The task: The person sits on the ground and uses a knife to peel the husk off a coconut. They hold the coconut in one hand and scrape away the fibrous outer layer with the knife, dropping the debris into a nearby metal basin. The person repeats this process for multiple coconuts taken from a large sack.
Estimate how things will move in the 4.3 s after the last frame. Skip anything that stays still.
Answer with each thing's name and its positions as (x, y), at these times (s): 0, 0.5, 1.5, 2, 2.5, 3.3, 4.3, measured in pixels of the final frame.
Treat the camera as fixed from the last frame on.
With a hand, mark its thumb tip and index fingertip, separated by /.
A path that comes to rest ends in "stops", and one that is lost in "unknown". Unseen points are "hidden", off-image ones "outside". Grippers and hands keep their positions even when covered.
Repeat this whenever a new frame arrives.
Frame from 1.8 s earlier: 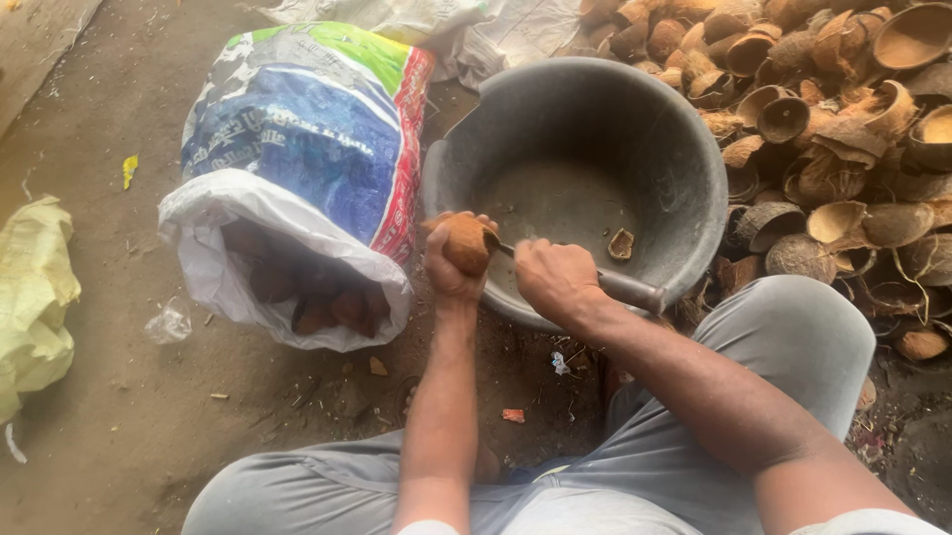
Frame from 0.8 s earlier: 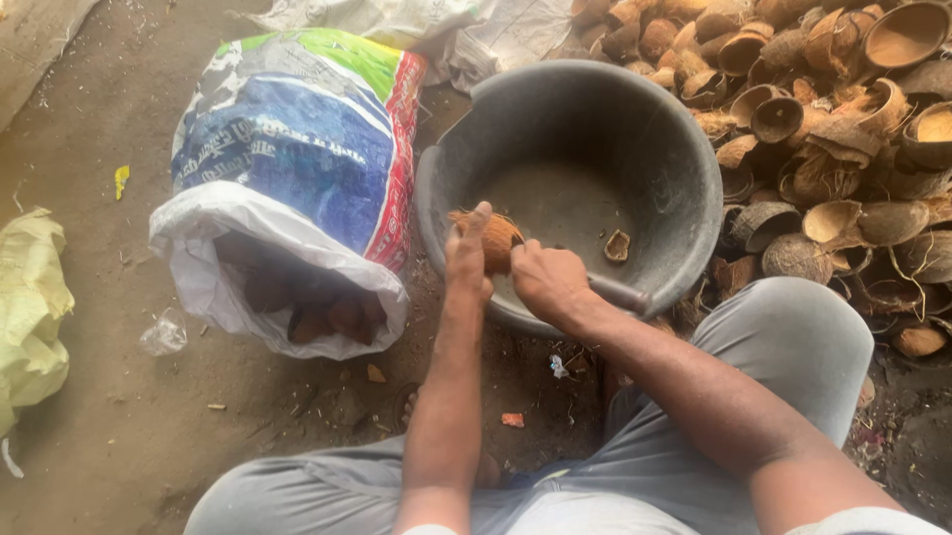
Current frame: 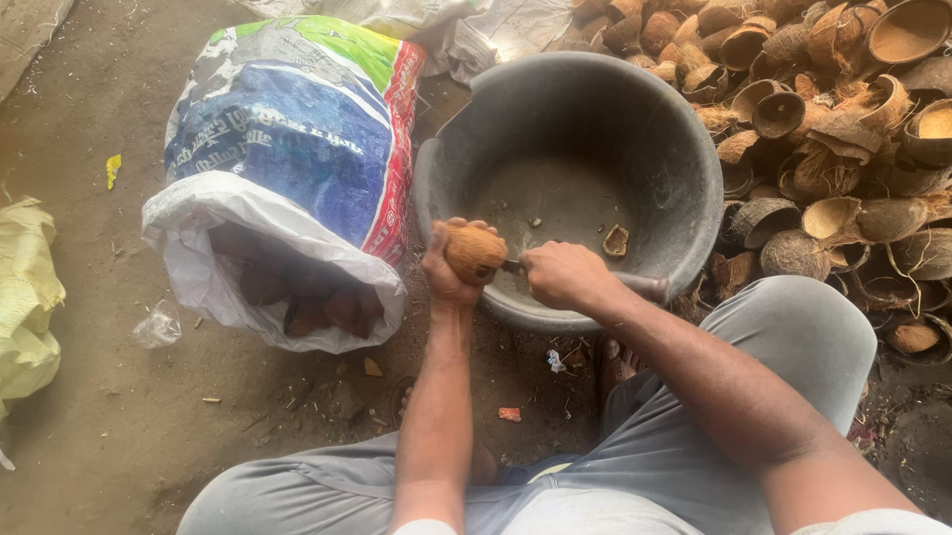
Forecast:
small brown coconut shell: (474, 251) (474, 232) (466, 220) (471, 226) (479, 225) (492, 242) (479, 233)
long-handled knife: (580, 276) (567, 261) (585, 248) (593, 269) (589, 274) stops
left hand: (440, 225)/(459, 223) (439, 206)/(457, 204) (431, 197)/(436, 191) (455, 204)/(452, 203) (470, 207)/(458, 199) (479, 221)/(478, 214) (460, 219)/(459, 208)
right hand: (537, 269)/(538, 280) (522, 263)/(521, 267) (552, 238)/(557, 239) (548, 255)/(555, 258) (543, 257)/(548, 262) (541, 255)/(538, 256) (553, 265)/(558, 278)

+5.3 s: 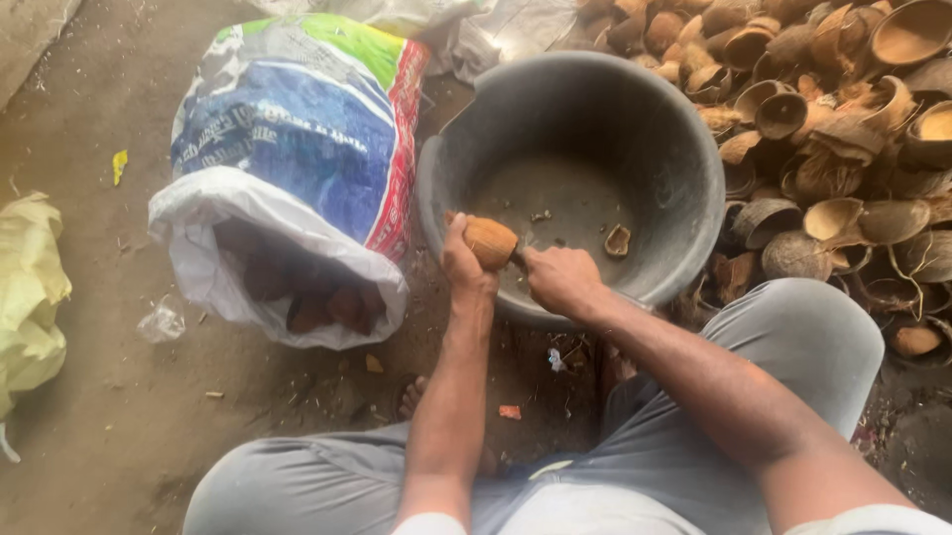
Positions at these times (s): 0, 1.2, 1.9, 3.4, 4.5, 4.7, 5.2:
small brown coconut shell: (486, 242) (466, 237) (495, 246) (472, 219) (476, 246) stops
long-handled knife: (577, 287) (583, 282) (572, 292) (570, 263) (585, 299) (575, 305) (579, 306)
left hand: (455, 216)/(466, 212) (436, 217)/(464, 205) (471, 223)/(479, 221) (485, 210)/(463, 202) (448, 219)/(487, 203) stops
right hand: (534, 274)/(528, 271) (543, 280)/(534, 259) (536, 280)/(538, 280) (527, 253)/(545, 263) (557, 301)/(557, 295) (550, 307)/(547, 294) (545, 308)/(544, 299)

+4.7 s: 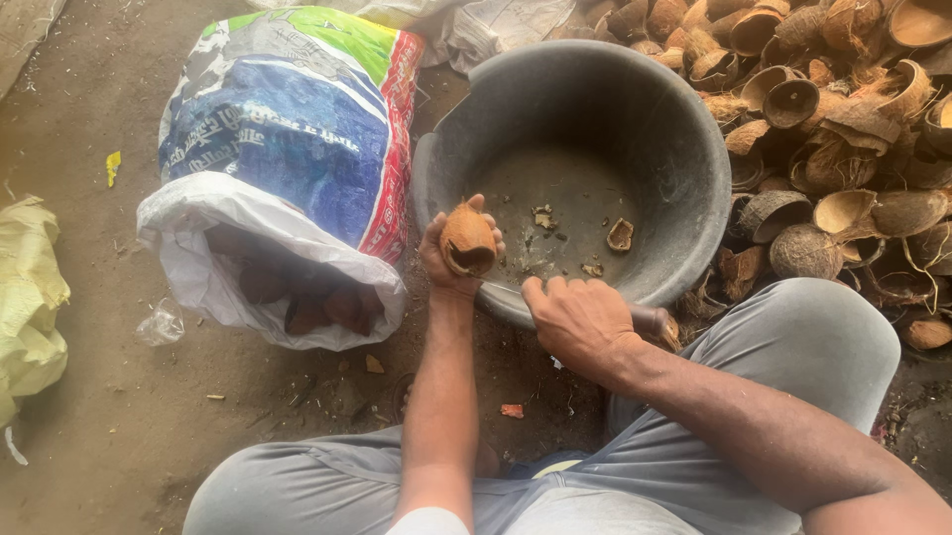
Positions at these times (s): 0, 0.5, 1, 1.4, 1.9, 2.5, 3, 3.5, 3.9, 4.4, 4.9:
small brown coconut shell: (469, 241) (473, 238) (484, 231) (474, 227) (477, 231) (489, 227) (483, 226) (484, 225) (484, 223) (477, 224) (469, 218)
long-handled knife: (577, 306) (581, 307) (555, 280) (580, 286) (579, 289) (563, 295) (580, 285) (573, 291) (568, 291) (571, 287) (556, 274)
left hand: (438, 213)/(480, 196) (445, 211)/(487, 200) (447, 209)/(474, 192) (428, 206)/(466, 192) (452, 209)/(476, 192) (470, 213)/(473, 198) (454, 209)/(466, 196) (457, 212)/(469, 192) (460, 214)/(455, 189) (453, 214)/(446, 193) (429, 215)/(430, 210)
right hand: (552, 308)/(548, 295) (546, 309)/(545, 299) (525, 275)/(525, 277) (554, 284)/(550, 277) (555, 287)/(550, 279) (537, 287)/(538, 285) (550, 277)/(552, 278) (555, 290)/(554, 286) (541, 283)/(541, 277) (545, 278)/(544, 275) (532, 266)/(534, 270)

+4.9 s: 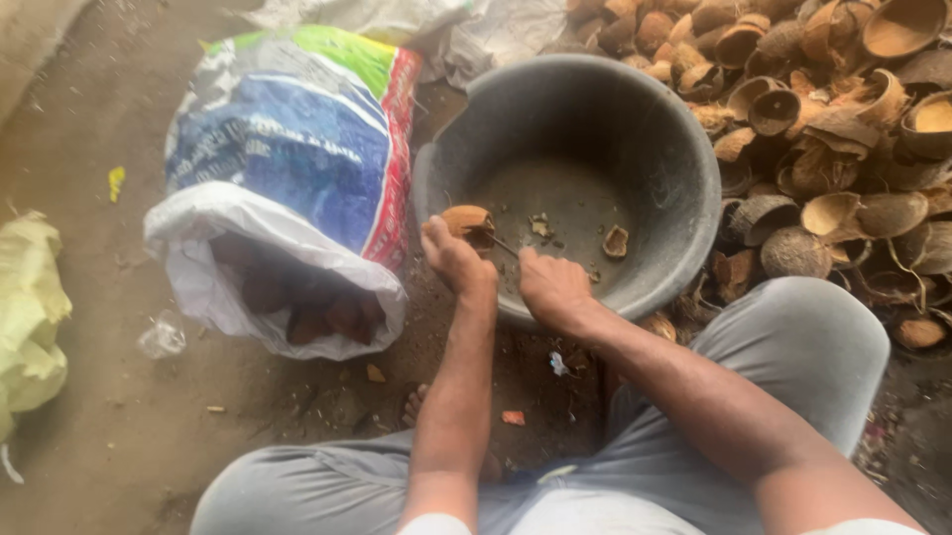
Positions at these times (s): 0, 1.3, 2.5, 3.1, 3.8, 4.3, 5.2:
small brown coconut shell: (467, 226) (461, 238) (499, 222) (449, 237) (480, 248) (479, 248) (470, 252)
long-handled knife: (553, 278) (570, 277) (577, 272) (582, 247) (559, 292) (558, 290) (555, 304)
left hand: (429, 223)/(430, 219) (431, 226)/(440, 206) (506, 215)/(486, 200) (417, 216)/(445, 205) (454, 231)/(453, 219) (449, 227)/(457, 217) (443, 228)/(457, 221)
right hand: (530, 271)/(532, 276) (540, 271)/(533, 261) (548, 258)/(549, 263) (564, 241)/(558, 235) (527, 276)/(530, 272) (531, 281)/(529, 271) (517, 301)/(521, 292)

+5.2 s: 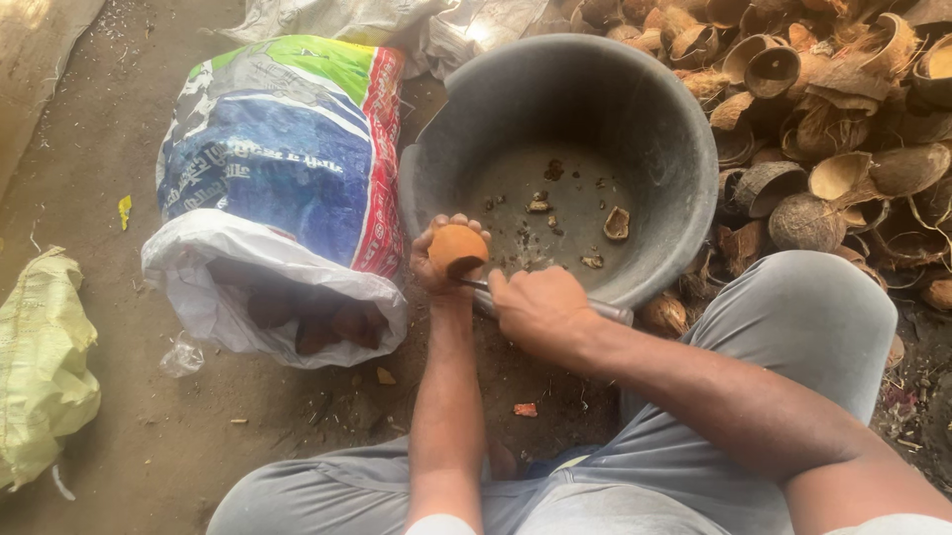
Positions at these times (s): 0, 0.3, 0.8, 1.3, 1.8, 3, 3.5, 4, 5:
small brown coconut shell: (458, 253) (473, 251) (477, 244) (461, 221) (455, 229) (483, 236) (465, 239) (466, 252) (467, 253)
long-handled knife: (546, 300) (548, 296) (552, 288) (578, 215) (526, 260) (575, 252) (556, 261) (550, 275) (557, 264)
left hand: (428, 232)/(441, 222) (441, 222)/(446, 219) (450, 223)/(441, 217) (453, 203)/(434, 202) (444, 210)/(431, 213) (461, 212)/(473, 210) (436, 211)/(452, 216) (437, 223)/(454, 231) (445, 220)/(465, 225)
right hand: (507, 301)/(511, 290) (505, 291)/(508, 279) (515, 274)/(511, 270) (558, 214)/(563, 214) (508, 244)/(499, 230) (542, 240)/(537, 234) (528, 253)/(514, 222) (530, 275)/(505, 264) (527, 262)/(509, 262)

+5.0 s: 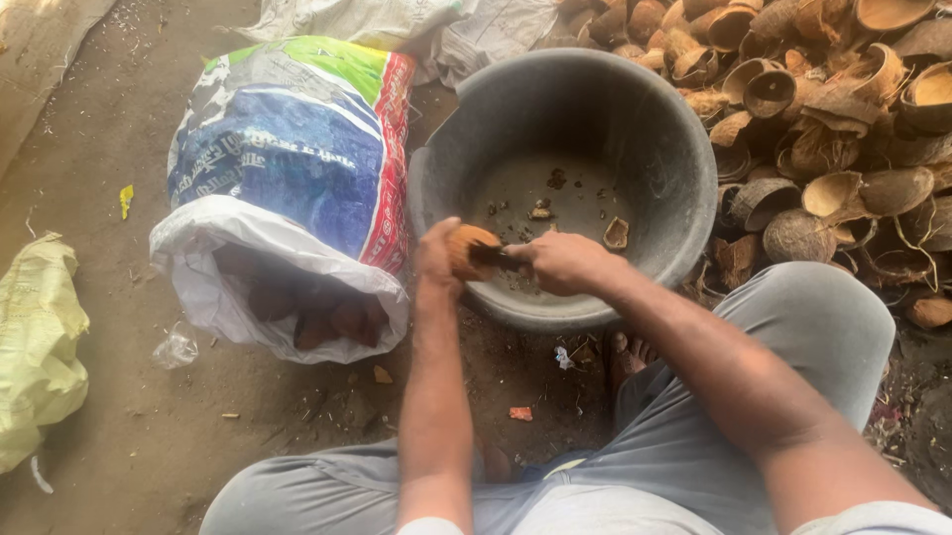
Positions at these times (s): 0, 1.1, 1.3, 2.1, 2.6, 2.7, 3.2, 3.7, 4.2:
small brown coconut shell: (473, 251) (472, 245) (471, 238) (462, 209) (452, 208) (466, 214) (444, 241) (476, 249) (470, 239)
long-handled knife: (562, 265) (561, 267) (566, 268) (564, 247) (547, 225) (538, 257) (569, 293) (566, 281) (571, 266)
left hand: (454, 217)/(473, 224) (443, 213)/(463, 215) (440, 214)/(456, 217) (472, 201)/(456, 191) (452, 198)/(432, 188) (457, 195)/(449, 190) (414, 214)/(441, 202) (450, 219)/(468, 218) (441, 207)/(456, 203)
right hand: (533, 261)/(515, 261) (535, 257)/(520, 238) (540, 259)/(524, 227) (542, 239)/(543, 240) (526, 216)/(518, 217) (518, 225)/(505, 211) (543, 283)/(527, 263) (530, 270)/(530, 258) (536, 264)/(529, 252)

